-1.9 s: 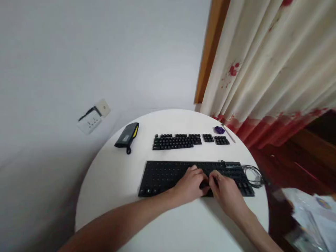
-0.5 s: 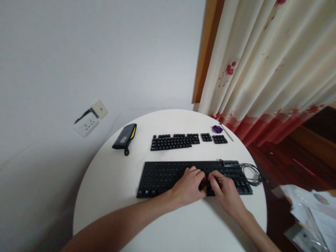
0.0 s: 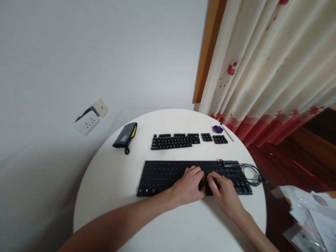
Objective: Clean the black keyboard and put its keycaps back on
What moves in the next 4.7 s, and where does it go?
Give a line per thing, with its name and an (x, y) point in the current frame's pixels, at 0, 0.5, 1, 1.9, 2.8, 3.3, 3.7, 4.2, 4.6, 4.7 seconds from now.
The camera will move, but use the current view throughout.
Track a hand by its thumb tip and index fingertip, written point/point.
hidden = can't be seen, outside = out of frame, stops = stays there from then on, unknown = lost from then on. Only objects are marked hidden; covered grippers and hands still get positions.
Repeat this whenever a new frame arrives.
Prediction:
wire keycap puller with black handle: (215, 181) (214, 182) (209, 182) (214, 179) (209, 181) (215, 180) (220, 177) stops
left hand: (204, 187)/(203, 184) (204, 188)/(203, 184) (205, 190)/(203, 185) (206, 189)/(204, 185) (205, 188)/(203, 186) (206, 189)/(205, 185) (209, 188)/(205, 184) (210, 186)/(210, 180) (211, 184)/(213, 179) (212, 183)/(214, 179)
right hand: (209, 178)/(207, 185) (207, 178)/(205, 187) (204, 180)/(202, 186) (211, 175)/(208, 184) (203, 180)/(203, 185) (209, 175)/(207, 183) (219, 170)/(217, 178) (213, 172)/(212, 181) (215, 170)/(213, 179) (213, 171)/(211, 179)

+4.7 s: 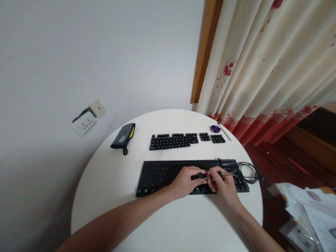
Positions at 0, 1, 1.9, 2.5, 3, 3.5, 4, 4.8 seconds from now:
wire keycap puller with black handle: (219, 174) (223, 172) (231, 172) (232, 173) (232, 173) (231, 173) (232, 173) (243, 170)
long black keycap: (199, 176) (197, 172) (198, 149) (197, 146) (197, 144) stops
left hand: (210, 181)/(212, 177) (205, 177)/(205, 173) (199, 151)/(199, 149) (199, 149)/(198, 145) (198, 147)/(197, 143) (196, 146)/(195, 137) (196, 145)/(195, 136) (221, 177)/(225, 177)
right hand: (211, 170)/(210, 177) (218, 168)/(217, 173) (223, 166)/(221, 173) (225, 167)/(222, 174) (224, 168)/(221, 174) (224, 167)/(221, 174) (224, 167)/(221, 174) (240, 168)/(237, 171)

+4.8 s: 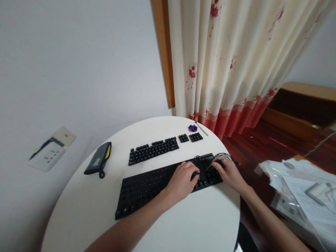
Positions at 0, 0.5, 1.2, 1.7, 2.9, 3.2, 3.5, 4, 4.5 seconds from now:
wire keycap puller with black handle: (216, 163) (209, 168) (205, 170) (203, 166) (209, 165) (210, 165) (213, 165) (218, 160) (212, 170)
small black keycap: hidden hidden hidden (197, 175) (184, 145) stops
left hand: (198, 175)/(202, 174) (188, 171)/(199, 172) (198, 182)/(199, 180) (199, 181)/(198, 178) (188, 148)/(187, 146) (188, 146)/(186, 145) (188, 147)/(185, 145) (202, 167)/(205, 167) (211, 177)/(210, 175)
right hand: (213, 162)/(212, 165) (204, 170)/(204, 175) (199, 172)/(200, 177) (199, 168)/(200, 175) (206, 166)/(203, 174) (208, 166)/(204, 174) (211, 165)/(207, 171) (216, 161)/(216, 167) (209, 173)/(211, 178)

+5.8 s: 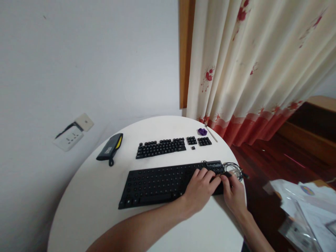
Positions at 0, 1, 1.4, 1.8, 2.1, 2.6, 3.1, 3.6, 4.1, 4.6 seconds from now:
wire keycap puller with black handle: (227, 174) (232, 175) (231, 175) (231, 175) (242, 173) (227, 172) (225, 173) (226, 174) (224, 171) (229, 174)
small black keycap: (219, 177) (201, 147) stops
left hand: (216, 183)/(220, 180) (205, 149)/(202, 148) (205, 148)/(200, 148) (206, 147)/(200, 148) (207, 149)/(200, 149) (221, 186)/(219, 179) (222, 185)/(219, 181) (223, 187)/(220, 180) (221, 186)/(220, 182) (221, 183)/(221, 179)
right hand: (223, 176)/(222, 181) (228, 175)/(222, 178) (227, 175)/(221, 179) (227, 175)/(222, 178) (236, 173)/(231, 173) (222, 173)/(220, 175) (222, 176)/(221, 180) (224, 175)/(223, 180) (222, 173)/(222, 179) (226, 175)/(224, 178)

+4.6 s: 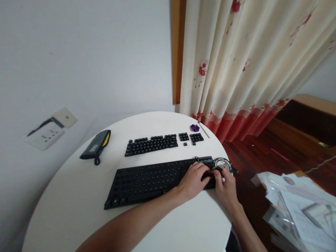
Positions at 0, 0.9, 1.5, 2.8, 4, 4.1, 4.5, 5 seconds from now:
small black keycap: (209, 174) (214, 178) (217, 181) (197, 144) stops
left hand: (211, 179)/(211, 175) (214, 184)/(216, 177) (220, 185)/(219, 181) (200, 146)/(199, 144) (195, 144)/(191, 133) (196, 144)/(191, 133) stops
right hand: (216, 171)/(214, 174) (217, 172)/(218, 180) (222, 169)/(221, 178) (221, 169)/(217, 177) stops

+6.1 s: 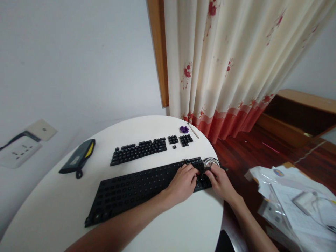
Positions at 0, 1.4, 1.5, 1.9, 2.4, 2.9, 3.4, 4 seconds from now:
wire keycap puller with black handle: (208, 169) (207, 167) (207, 165) (210, 165) (216, 164) (216, 164) (216, 165) (221, 164)
small black keycap: hidden hidden hidden (202, 173) (207, 177) (190, 145) (190, 144) hidden
left hand: (196, 177)/(201, 178) (206, 182)/(203, 179) (206, 182)/(204, 179) (202, 176)/(204, 172) (207, 178)/(208, 174) (193, 148)/(192, 147) (193, 145)/(189, 137) (197, 151)/(198, 145)
right hand: (206, 171)/(207, 177) (205, 170)/(206, 176) (206, 168)/(207, 176) (207, 167)/(205, 172) (213, 166)/(211, 173) (213, 166)/(208, 170) (213, 167)/(208, 170) (218, 165)/(216, 169)

